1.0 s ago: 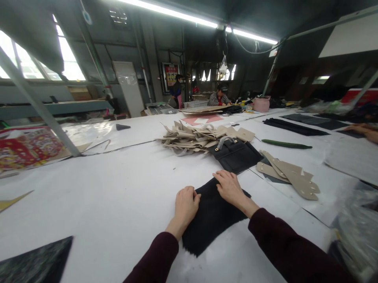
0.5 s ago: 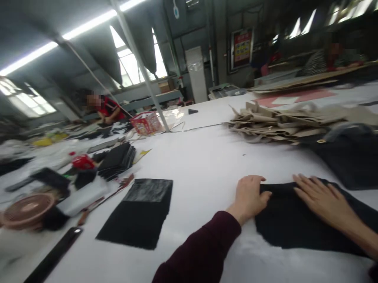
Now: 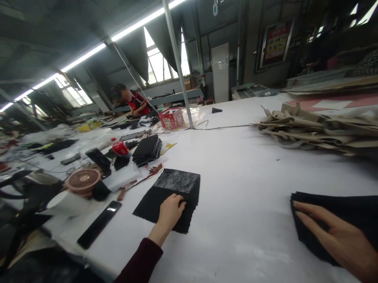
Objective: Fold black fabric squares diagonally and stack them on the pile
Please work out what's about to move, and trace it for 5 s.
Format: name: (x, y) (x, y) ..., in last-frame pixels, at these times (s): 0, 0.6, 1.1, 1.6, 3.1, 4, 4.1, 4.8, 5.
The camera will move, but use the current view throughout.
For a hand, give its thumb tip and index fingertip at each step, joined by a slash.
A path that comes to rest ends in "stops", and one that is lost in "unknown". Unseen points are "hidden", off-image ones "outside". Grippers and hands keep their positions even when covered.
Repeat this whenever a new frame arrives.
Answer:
black fabric square: (169, 197) (163, 197) (161, 204) (105, 220) (244, 281) (236, 266) (236, 264) (234, 259) (233, 258)
left hand: (183, 202)/(184, 202) (177, 199)/(181, 200) (142, 190)/(146, 191) (108, 203)/(115, 198) (235, 253)/(244, 252) (229, 233)/(239, 223) (228, 232)/(238, 223) (226, 228)/(235, 221) (226, 229)/(234, 219)
right hand: (285, 217)/(281, 208) (191, 202)/(185, 203) (191, 206)/(185, 205) (195, 208)/(193, 203) (248, 237)/(244, 235) (244, 239)/(236, 224) stops

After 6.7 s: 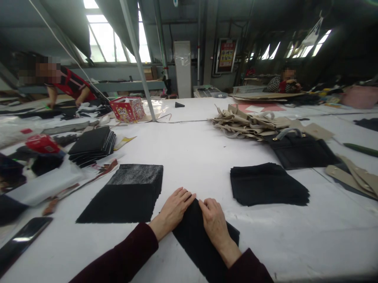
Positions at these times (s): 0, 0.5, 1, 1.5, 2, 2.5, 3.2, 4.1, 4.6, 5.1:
black fabric square: (198, 234) (201, 238) (203, 241) (208, 245) (212, 247) (215, 248) (216, 248) (211, 247) (210, 232) (243, 230)
left hand: (184, 205)/(197, 196) (188, 208)/(202, 199) (193, 212)/(207, 205) (196, 217)/(213, 211) (200, 220)/(217, 216) (205, 225)/(223, 220) (214, 232)/(230, 227) (207, 231)/(226, 224) (196, 208)/(197, 207) (223, 224)/(227, 221)
right hand: (204, 208)/(198, 203) (208, 212)/(203, 208) (213, 217)/(207, 212) (221, 224)/(214, 218) (228, 230)/(221, 224) (234, 236)/(227, 229) (240, 242)/(232, 235) (237, 248)/(234, 232) (224, 238)/(225, 229) (269, 247)/(261, 238)

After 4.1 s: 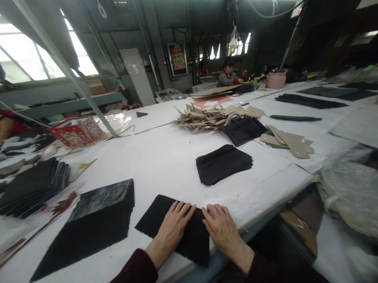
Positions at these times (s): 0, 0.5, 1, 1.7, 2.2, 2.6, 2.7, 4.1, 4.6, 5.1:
black fabric square: (179, 227) (176, 216) (202, 200) (219, 159) (209, 162) stops
black fabric square: (93, 226) (93, 226) (93, 226) (93, 226) (93, 226) (88, 216) (86, 217) hidden (170, 232) (170, 226)
left hand: (182, 218)/(196, 206) (168, 203)/(170, 202) (191, 206)/(194, 202) (207, 160)/(207, 158) (176, 174)/(172, 170) (111, 210)/(116, 212) (111, 210)/(116, 211) unknown
right hand: (206, 219)/(201, 209) (195, 217)/(194, 210) (226, 208)/(220, 203) (222, 149)/(217, 144) unknown

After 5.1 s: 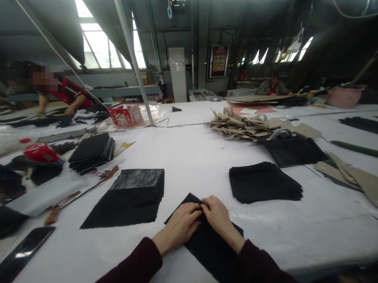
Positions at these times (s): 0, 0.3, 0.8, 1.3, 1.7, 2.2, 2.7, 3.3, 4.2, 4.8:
black fabric square: (206, 236) (202, 235) (198, 228) (196, 225) (196, 223) (195, 224) (195, 223) (196, 224) (197, 225) (201, 228)
left hand: (198, 223)/(204, 215) (193, 210)/(197, 205) (191, 208)/(198, 198) (191, 207)/(195, 197) (190, 207)/(194, 195) (190, 206)/(193, 196) (188, 204)/(190, 192) (187, 192)/(187, 197) (186, 193)/(186, 194) (190, 208)/(198, 199)

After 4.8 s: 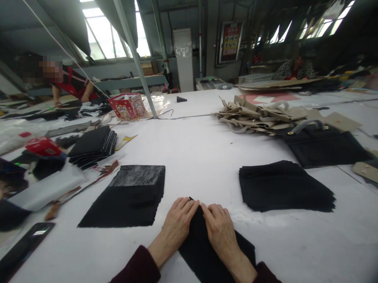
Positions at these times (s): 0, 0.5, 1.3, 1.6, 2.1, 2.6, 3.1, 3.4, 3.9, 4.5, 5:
black fabric square: (202, 244) (203, 247) (208, 248) (209, 249) (212, 253) (213, 253) (215, 255) (215, 254) (215, 255) (215, 256) (213, 251)
left hand: (191, 213)/(201, 204) (189, 210)/(201, 201) (191, 213)/(208, 204) (195, 216)/(211, 208) (200, 219)/(218, 213) (206, 225)/(224, 220) (213, 231)/(233, 226) (217, 235)/(235, 229) (219, 239)/(242, 234) (217, 239)/(239, 233) (200, 211)/(203, 208)
right hand: (208, 215)/(201, 205) (211, 214)/(204, 211) (219, 220)/(211, 215) (224, 224)/(215, 218) (233, 231)/(223, 226) (237, 236)/(228, 230) (244, 242)/(234, 234) (246, 244)/(237, 237) (252, 252)/(243, 241) (251, 256)/(243, 239) (233, 242)/(229, 222)

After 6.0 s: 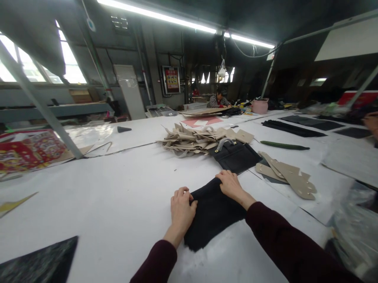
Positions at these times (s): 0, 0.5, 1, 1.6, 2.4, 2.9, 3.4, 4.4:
black fabric square: (213, 211) (210, 210) (195, 220) stops
black fabric square: (44, 264) (44, 264) outside outside outside outside outside outside
left hand: (194, 202)/(193, 202) (185, 210)/(179, 199) outside outside unknown
right hand: (223, 184)/(215, 179) (209, 190)/(205, 181) (170, 217)/(173, 204) outside outside outside outside outside/(124, 277)

